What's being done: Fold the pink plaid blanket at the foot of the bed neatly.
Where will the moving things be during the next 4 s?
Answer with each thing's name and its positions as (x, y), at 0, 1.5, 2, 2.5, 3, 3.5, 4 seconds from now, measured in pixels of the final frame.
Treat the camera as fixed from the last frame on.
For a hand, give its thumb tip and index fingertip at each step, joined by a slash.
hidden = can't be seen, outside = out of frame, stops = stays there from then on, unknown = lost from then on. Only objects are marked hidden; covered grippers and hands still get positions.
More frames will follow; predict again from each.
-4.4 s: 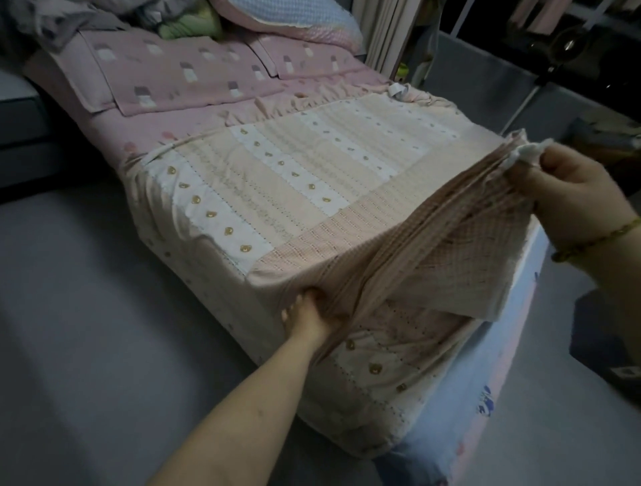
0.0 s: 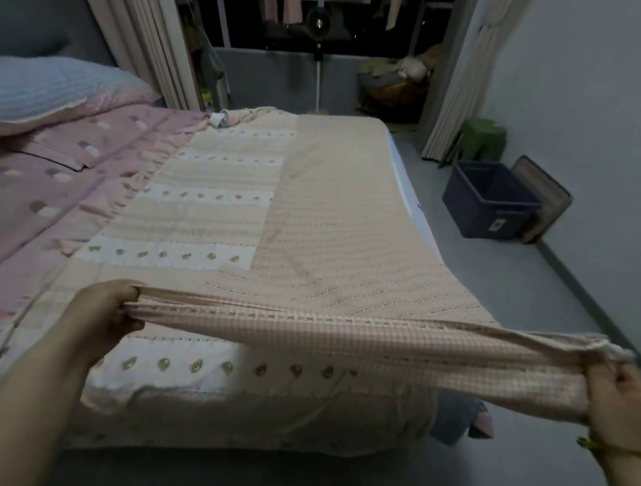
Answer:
pink plaid blanket: (346, 251) (337, 229) (337, 228) (337, 226) (354, 215) (350, 243) (340, 202)
left hand: (133, 299)/(152, 296) (254, 293)/(255, 302) unknown
right hand: (600, 334)/(563, 335) (433, 315)/(439, 324) unknown

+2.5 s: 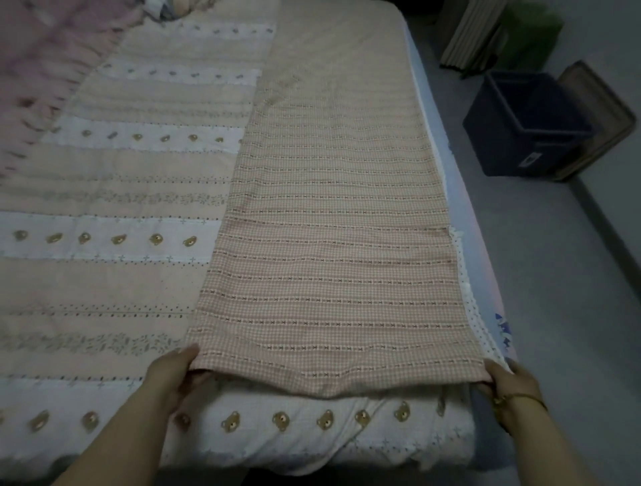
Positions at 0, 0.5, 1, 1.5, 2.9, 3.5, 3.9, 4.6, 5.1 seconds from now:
pink plaid blanket: (340, 200) (388, 233) (367, 257) (347, 166) (387, 156) (386, 154) (358, 155) (315, 191) (319, 195)
left hand: (199, 346)/(204, 347) (57, 419)/(102, 385) (127, 448)/(134, 428) (180, 216)/(181, 211) (402, 272)/(362, 275) (400, 254)/(357, 284) (348, 266)/(334, 280) (366, 284)/(366, 282) (369, 283)/(374, 279)
right hand: (476, 368)/(485, 362) outside (578, 455)/(565, 440) (534, 240)/(534, 230) (445, 265)/(426, 247) (439, 225)/(423, 222) (390, 178)/(382, 181) (272, 289)/(237, 290) (274, 292)/(245, 271)

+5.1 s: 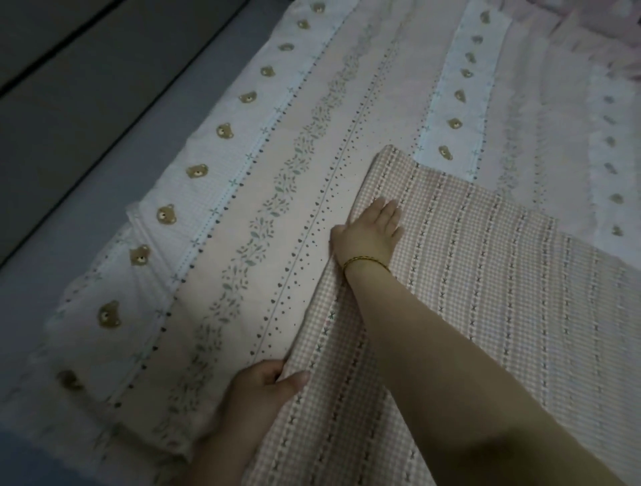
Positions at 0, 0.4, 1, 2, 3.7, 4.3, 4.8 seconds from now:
pink plaid blanket: (501, 336) (516, 446) outside outside outside outside outside
left hand: (307, 375)/(309, 384) (319, 444)/(326, 380) outside outside outside outside outside
right hand: (346, 228)/(385, 199) (428, 209)/(428, 186) outside outside outside/(583, 440) (573, 340)/(588, 291) unknown

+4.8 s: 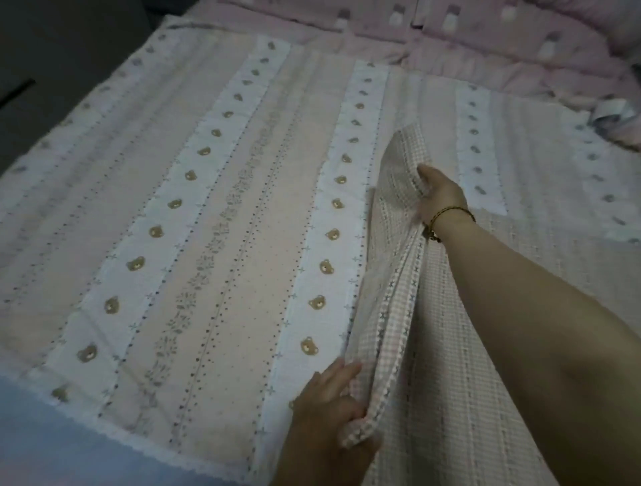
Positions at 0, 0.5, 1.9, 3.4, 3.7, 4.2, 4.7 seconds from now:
pink plaid blanket: (461, 336) outside (610, 381) (575, 340) (589, 352) (624, 387) (583, 357)
left hand: (400, 431)/(369, 420) outside (484, 370)/(448, 334) (474, 264)/(450, 257) (513, 333)/(469, 304) (480, 414)/(461, 395) (478, 434)/(445, 377)

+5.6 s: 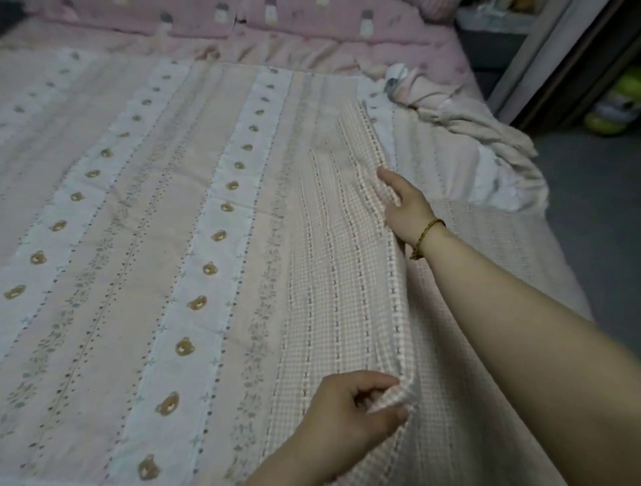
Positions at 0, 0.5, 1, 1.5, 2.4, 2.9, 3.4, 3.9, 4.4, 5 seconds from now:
pink plaid blanket: (411, 316) (442, 328) (468, 352) (459, 347) (447, 331) (461, 348) (458, 346) (390, 274) (244, 284) (233, 285)
left hand: (406, 412)/(407, 414) (372, 336)/(334, 306) (417, 381)/(383, 355) (406, 354)/(381, 330) (370, 326)/(339, 303) (346, 302)/(349, 311) (355, 263)/(356, 252) (277, 140)/(287, 124) (112, 245)/(114, 235) (97, 339)/(101, 327)
right hand: (383, 202)/(378, 171) (461, 258)/(474, 238) (486, 348)/(485, 337) (474, 308)/(508, 289) (436, 306)/(442, 282) (345, 365)/(378, 326) (330, 386)/(333, 358) (235, 297)/(214, 279) (70, 360)/(97, 317) (132, 392)/(167, 379)

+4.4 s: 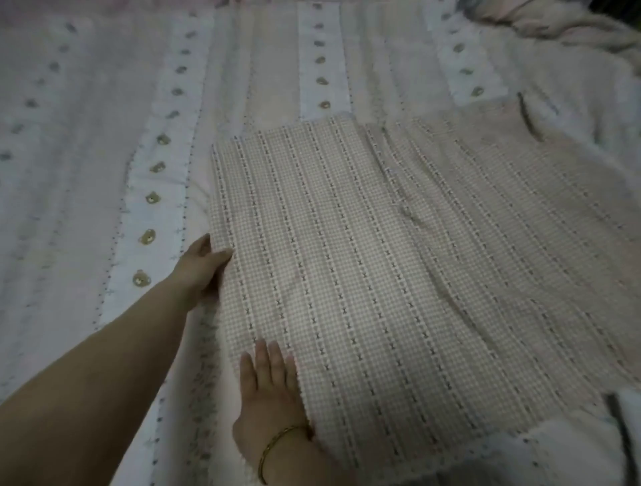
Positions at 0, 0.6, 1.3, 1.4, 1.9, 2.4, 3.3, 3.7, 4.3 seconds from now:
pink plaid blanket: (406, 271) (403, 274) (414, 264) (418, 264) (464, 272) (407, 281) (370, 257) (368, 247) (282, 201)
left hand: (231, 250)/(220, 237) (268, 365)/(255, 348) (493, 359)/(440, 344) (490, 366)/(448, 355) (510, 341)/(443, 303) (165, 295)/(199, 285) (308, 323)/(285, 315) (330, 302)/(328, 286) (135, 276)/(144, 283)
right hand: (245, 395)/(250, 338) (349, 423)/(362, 396) outside outside outside (197, 402)/(191, 379) (481, 209)/(518, 211) (482, 110)/(483, 92) (127, 163)/(135, 135)

